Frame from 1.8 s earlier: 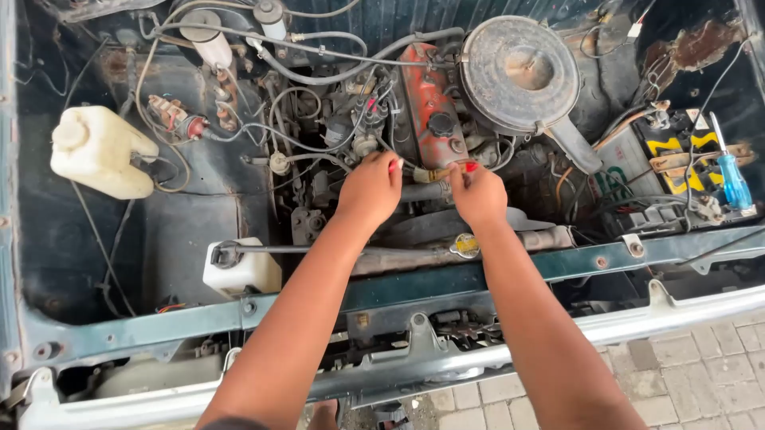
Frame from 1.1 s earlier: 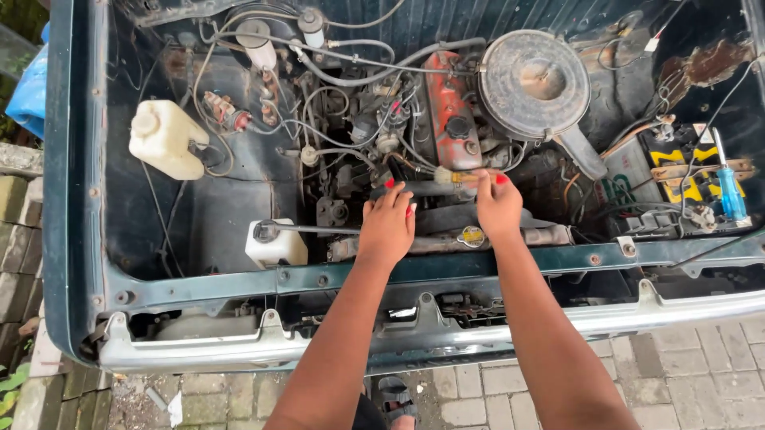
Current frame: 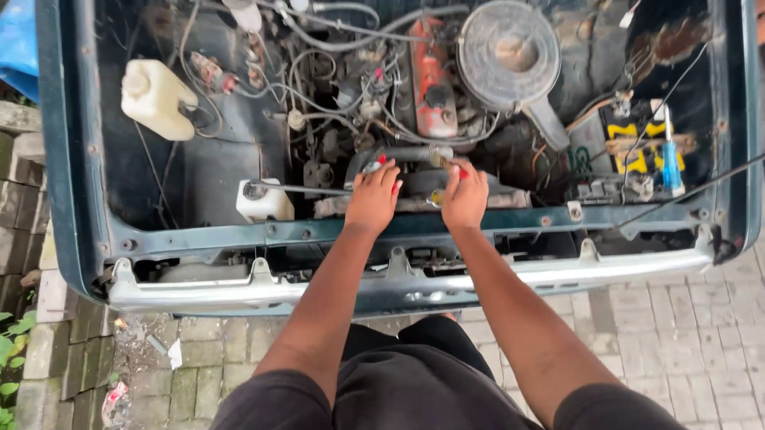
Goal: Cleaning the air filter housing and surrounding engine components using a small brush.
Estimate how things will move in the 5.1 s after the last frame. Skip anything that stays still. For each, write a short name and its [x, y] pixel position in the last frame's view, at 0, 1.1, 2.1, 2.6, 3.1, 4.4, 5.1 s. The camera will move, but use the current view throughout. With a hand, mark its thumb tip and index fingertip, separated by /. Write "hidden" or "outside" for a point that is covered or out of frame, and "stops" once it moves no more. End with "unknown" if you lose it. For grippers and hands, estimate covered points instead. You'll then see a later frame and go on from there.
small paintbrush with red-tipped wooden handle: [448, 165] [481, 175] [502, 161] [534, 176] [553, 195] [426, 175] [396, 175]
red-handled wire brush: [388, 171] [406, 196] [400, 194] [397, 195] [396, 194] [311, 212] [296, 212]
left hand: [401, 183]/[397, 171] [412, 197]/[414, 179] [407, 191]/[407, 174] [404, 192]/[405, 175] [401, 191]/[406, 174] [304, 212]/[309, 199] [291, 211]/[301, 198]
right hand: [458, 169]/[451, 167] [491, 174]/[482, 180] [510, 158]/[505, 159] [542, 176]/[534, 181] [557, 202]/[550, 196] [433, 173]/[430, 176] [402, 175]/[416, 191]

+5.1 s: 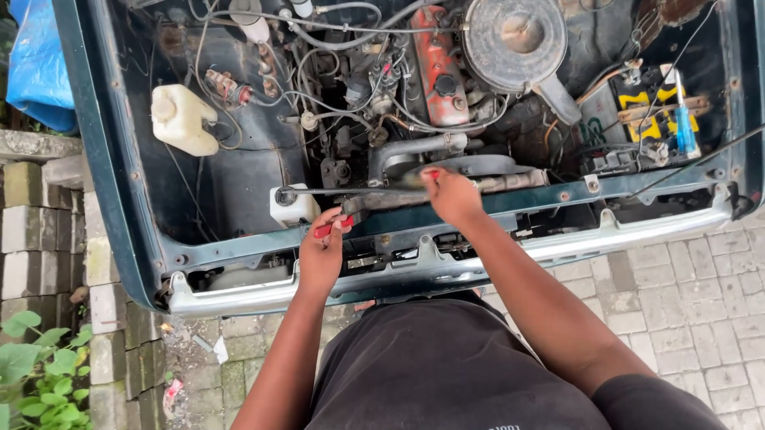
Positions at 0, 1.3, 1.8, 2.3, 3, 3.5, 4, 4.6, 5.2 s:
small paintbrush with red-tipped wooden handle: [420, 177] [546, 167] [542, 175] [564, 169] [579, 167] [580, 179] [590, 198] [604, 186] [563, 179]
red-handled wire brush: [337, 225] [441, 183] stops
left hand: [333, 224]/[339, 210] [449, 196]/[453, 183] [452, 190]/[452, 184] [453, 191]/[452, 184] [453, 192]/[452, 184] [452, 193]/[452, 184] [450, 192]/[450, 182] [449, 195]/[450, 182] [447, 198]/[450, 183]
right hand: [426, 177]/[439, 189] [556, 160]/[554, 173] [552, 178]/[539, 177] [570, 168]/[562, 173] [594, 159]/[576, 172] [595, 175]/[580, 182] [603, 201]/[592, 198] [604, 194]/[600, 186] [568, 185]/[559, 186]

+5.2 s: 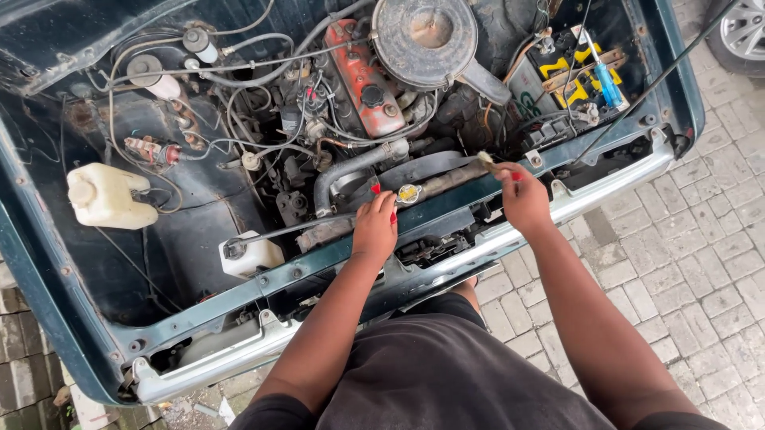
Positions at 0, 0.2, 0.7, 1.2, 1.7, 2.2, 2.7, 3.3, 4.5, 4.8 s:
small paintbrush with red-tipped wooden handle: [498, 168] [503, 163] [446, 163] [414, 151] [448, 152] [564, 116] [557, 129] [487, 153] [466, 166] [456, 165]
right hand: [505, 174]/[497, 176] [501, 159]/[502, 173] [450, 164]/[451, 165] [423, 153]/[429, 154] [446, 152]/[457, 155] [564, 114]/[573, 124] [565, 127]/[562, 127] [502, 150]/[491, 150] [475, 171]/[465, 167] [470, 161]/[458, 168]

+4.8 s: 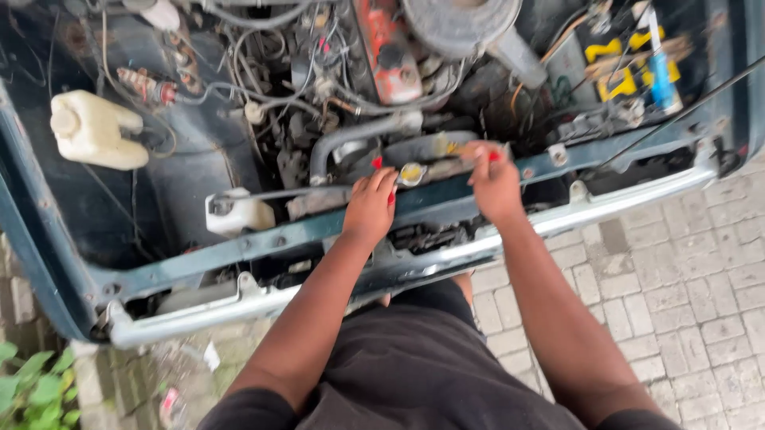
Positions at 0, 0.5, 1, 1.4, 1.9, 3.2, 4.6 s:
small paintbrush with red-tipped wooden handle: [466, 150] [467, 152] [476, 153] [480, 158] [485, 152] [415, 28] [406, 31]
red-handled wire brush: [384, 178] [384, 181] [384, 182] [383, 182] [389, 177] [383, 39] [375, 32]
left hand: [395, 189]/[397, 174] [394, 191]/[394, 176] [394, 193]/[395, 177] [394, 194]/[395, 177] [399, 189]/[400, 176] [387, 33]/[389, 34] [378, 26]/[375, 23]
right hand: [482, 148]/[468, 154] [478, 150]/[468, 157] [499, 152]/[479, 151] [499, 161]/[482, 157] [504, 153]/[486, 151] [413, 27]/[415, 29] [405, 32]/[399, 26]

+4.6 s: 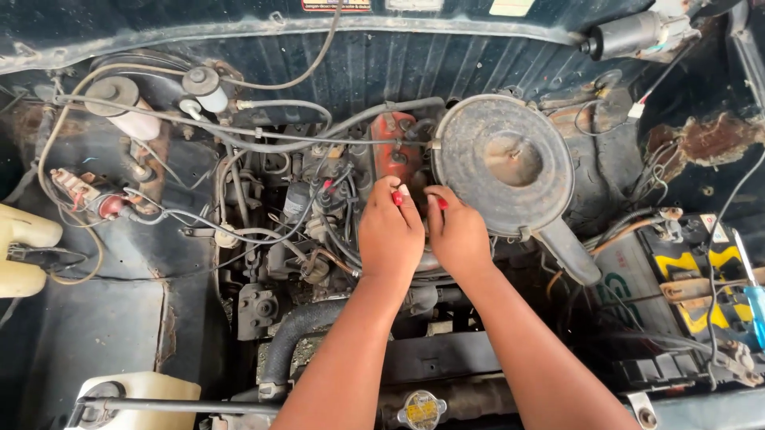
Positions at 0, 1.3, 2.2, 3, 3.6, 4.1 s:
small paintbrush with red-tipped wooden handle: [436, 201] [408, 195] [421, 193] [493, 156] [527, 165] [525, 165]
red-handled wire brush: [397, 197] [345, 193] [359, 195] [400, 195] [431, 212] [430, 211]
left hand: [402, 191]/[398, 186] [344, 178]/[351, 166] [360, 180]/[367, 171] [407, 182]/[406, 174] [452, 216]/[443, 208] [449, 213]/[443, 208]
right hand: [435, 202]/[428, 192] [414, 208]/[407, 192] [424, 194]/[416, 199] [507, 175]/[494, 156] [550, 160]/[526, 164] [541, 164]/[522, 161]

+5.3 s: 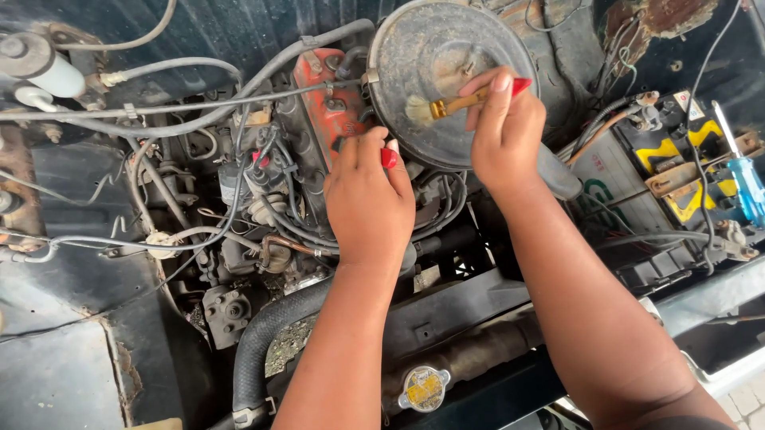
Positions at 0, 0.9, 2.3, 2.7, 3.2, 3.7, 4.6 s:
small paintbrush with red-tipped wooden handle: [466, 100] [386, 155] [382, 172] [378, 183] [384, 191] [392, 197] [361, 196]
red-handled wire brush: [380, 155] [283, 169] [286, 168] [275, 170] [273, 171] [273, 170] [258, 165]
left hand: [388, 154]/[385, 135] [277, 149]/[294, 132] [280, 145]/[301, 131] [267, 148]/[288, 133] [265, 150]/[286, 134] [265, 148]/[288, 133] [249, 149]/[276, 133]
right hand: [502, 79]/[459, 96] [386, 140]/[394, 146] [372, 167]/[390, 181] [362, 172]/[388, 193] [365, 175]/[397, 199] [366, 175]/[409, 193] [343, 198]/[337, 197]

